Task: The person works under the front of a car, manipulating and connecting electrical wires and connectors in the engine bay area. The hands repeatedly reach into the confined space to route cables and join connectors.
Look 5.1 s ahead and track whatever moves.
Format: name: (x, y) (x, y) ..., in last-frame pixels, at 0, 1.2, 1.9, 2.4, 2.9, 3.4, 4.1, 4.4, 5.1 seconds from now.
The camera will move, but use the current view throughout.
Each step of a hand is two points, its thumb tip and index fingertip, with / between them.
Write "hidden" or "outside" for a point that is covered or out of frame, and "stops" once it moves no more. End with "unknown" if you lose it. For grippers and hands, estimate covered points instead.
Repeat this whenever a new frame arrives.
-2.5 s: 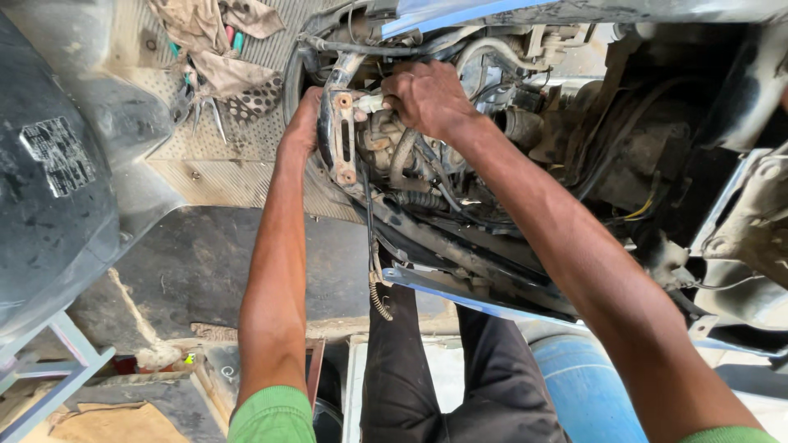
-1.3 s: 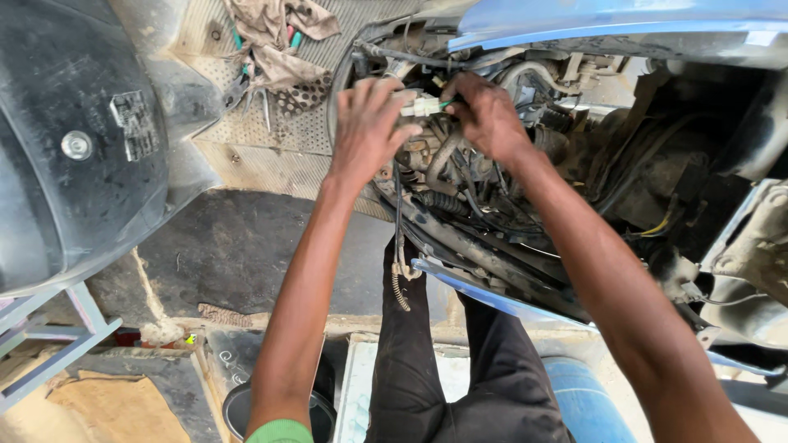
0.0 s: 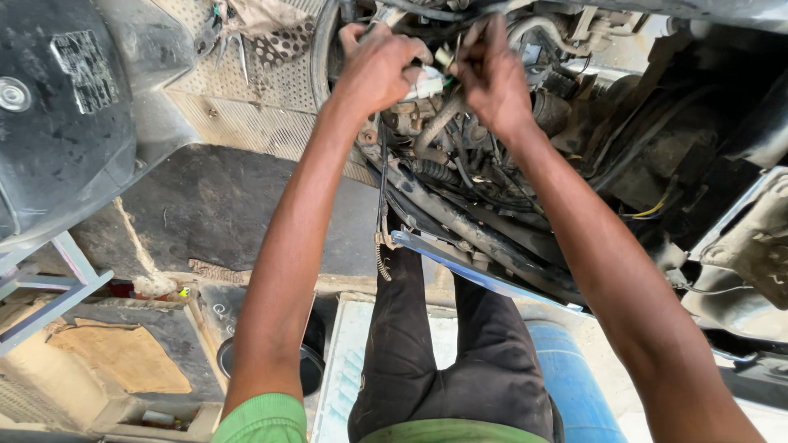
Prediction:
black cable with yellow band and bullet terminals: (470, 182) (470, 182) (470, 182) (470, 182) (470, 182) (493, 181) (507, 164) (499, 134) (431, 156)
harness wires with cream terminal sleeves: (445, 57) (453, 83) (453, 81) (470, 78) hidden hidden hidden hidden hidden
left hand: (418, 74)/(421, 61) (426, 120)/(433, 79) (336, 50)/(349, 38) (358, 69)/(376, 60) (301, 92)/(302, 81) (368, 109)/(370, 94) (495, 148)/(502, 138) (490, 116)/(494, 107) (426, 148)/(445, 121)
right hand: (467, 60)/(480, 27) (483, 71)/(458, 53) (459, 90)/(460, 82) (469, 87)/(474, 91) (520, 55)/(515, 56) (499, 169)/(499, 164) (503, 187)/(499, 160) (538, 211)/(529, 186) (460, 171)/(441, 150)

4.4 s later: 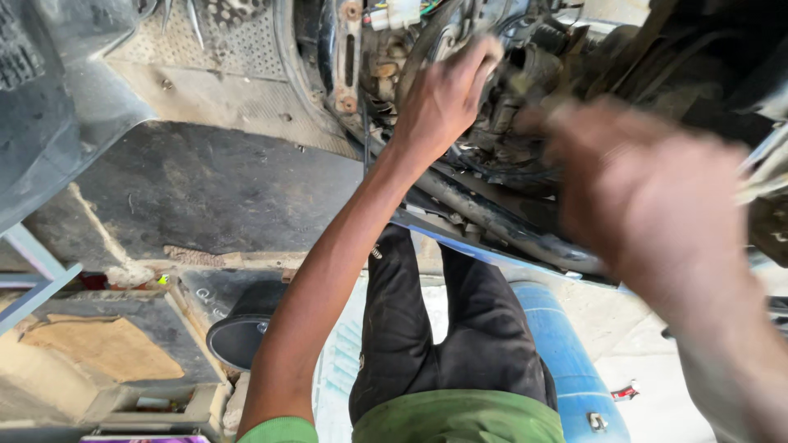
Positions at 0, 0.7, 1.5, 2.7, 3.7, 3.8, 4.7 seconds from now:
black cable with yellow band and bullet terminals: (507, 76) (427, 106) (480, 53) (525, 118) (572, 73) (553, 75) (417, 28)
left hand: (488, 66)/(493, 55) (418, 104)/(439, 71) (393, 40)/(398, 42) outside/(510, 25) (399, 64)/(408, 39) (401, 59)/(411, 31) (328, 32)/(340, 17)
right hand: (551, 167)/(540, 139) (459, 127)/(438, 101) (444, 110)/(463, 95) (518, 28)/(512, 18) (466, 61)/(470, 65) (446, 60)/(442, 66) (538, 67)/(555, 33)

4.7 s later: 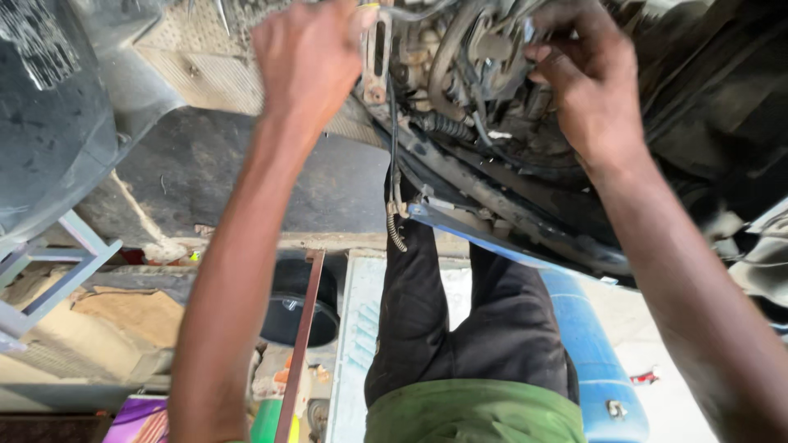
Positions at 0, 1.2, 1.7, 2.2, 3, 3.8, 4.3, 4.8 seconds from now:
black cable with yellow band and bullet terminals: (412, 15) hidden (388, 43) (376, 62) (354, 93) (347, 90) (346, 90) (356, 87)
harness wires with cream terminal sleeves: hidden hidden hidden hidden outside (429, 15) (435, 4) outside
left hand: (323, 26)/(334, 9) (325, 123)/(325, 116) (392, 60)/(390, 32) (401, 22)/(392, 11) (349, 14)/outside outside (329, 14)/outside outside
right hand: (544, 47)/(561, 8) (413, 67)/(414, 2) (360, 125)/(363, 85) (439, 5)/(445, 3) outside (452, 20)/(441, 6) (444, 7)/outside outside

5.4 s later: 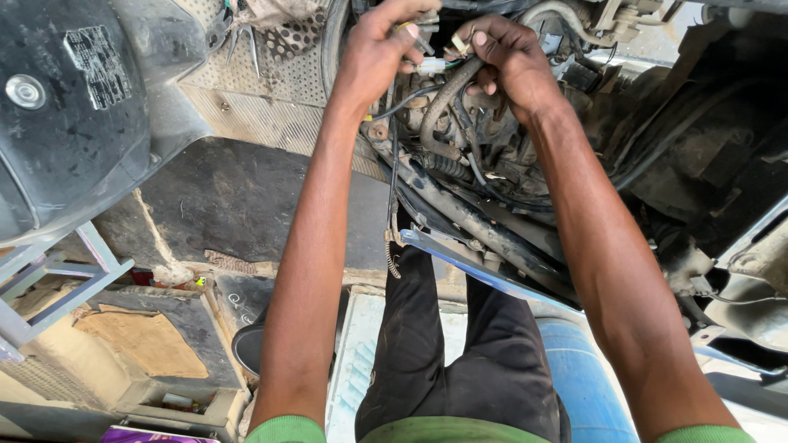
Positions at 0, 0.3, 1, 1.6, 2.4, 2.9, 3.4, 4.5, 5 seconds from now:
black cable with yellow band and bullet terminals: (382, 116) (394, 105) (382, 118) (391, 108) (400, 111) (400, 97) (418, 88) (406, 102) (390, 113)
harness wires with cream terminal sleeves: (461, 43) (459, 45) (465, 46) (460, 53) (450, 46) (451, 48) (453, 51) hidden (459, 72)
left hand: (413, 33)/(429, 8) (443, 28)/outside (401, 35)/(410, 2) (427, 33)/(422, 45) (432, 22)/(430, 30) (431, 29)/(420, 26) (444, 50)/(448, 31) (447, 23)/(439, 13) (427, 26)/(432, 11)
right hand: (477, 33)/(460, 39) (465, 49)/(460, 44) (473, 53)/(463, 38) (464, 39)/(455, 44) (455, 47)/(451, 53) (455, 48)/(449, 52) (454, 56)/(456, 51) (458, 40)/(463, 30) (457, 46)/(458, 58)

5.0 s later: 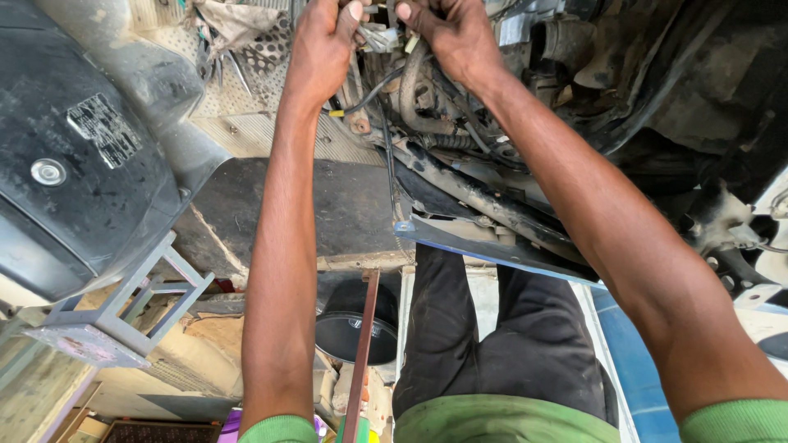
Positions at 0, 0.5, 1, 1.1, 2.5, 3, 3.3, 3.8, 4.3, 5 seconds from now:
black cable with yellow band and bullet terminals: (350, 110) (343, 105) (343, 106) (344, 105) (342, 111) (343, 108) (347, 101) (345, 115) (380, 24) (378, 34)
harness wires with cream terminal sleeves: (411, 42) (410, 43) (407, 46) (411, 44) (412, 45) (406, 19) (414, 20) (404, 26) (413, 15) (405, 16)
left hand: (358, 5)/outside outside outside outside (388, 27)/(389, 31) (382, 9)/(387, 14) (373, 40)/outside outside/(361, 8) (402, 50)/outside (378, 0)/(378, 0)
right hand: (399, 15)/(407, 27) (400, 17)/(406, 10) (394, 15)/(406, 31) (402, 13)/(398, 12) (400, 18)/(405, 26) (414, 3)/(400, 6) (417, 22)/outside (410, 13)/(405, 10) (436, 43)/outside (412, 39)/(409, 1)

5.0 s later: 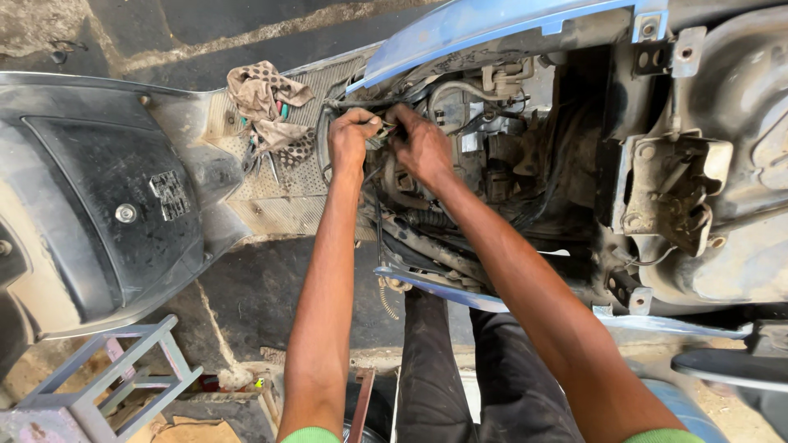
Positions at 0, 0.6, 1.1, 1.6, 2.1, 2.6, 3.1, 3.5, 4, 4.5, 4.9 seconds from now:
black cable with yellow band and bullet terminals: (377, 138) (349, 181) (354, 177) (346, 187) (349, 180) (347, 181) (348, 178) (348, 180) (358, 186) (358, 187) (361, 178)
harness wires with cream terminal sleeves: (393, 128) (400, 139) stops
left hand: (377, 119)/(378, 120) (369, 144)/(370, 117) (376, 147)/(378, 136) (371, 155)/(382, 143) (374, 123)/(375, 120) (374, 126)/(381, 128) (368, 109)/(369, 110) (378, 154)/(384, 135) (368, 128)/(375, 120) (357, 134)/(376, 117) (363, 139)/(380, 118)
right hand: (397, 140)/(396, 121) (397, 124)/(397, 127) stops

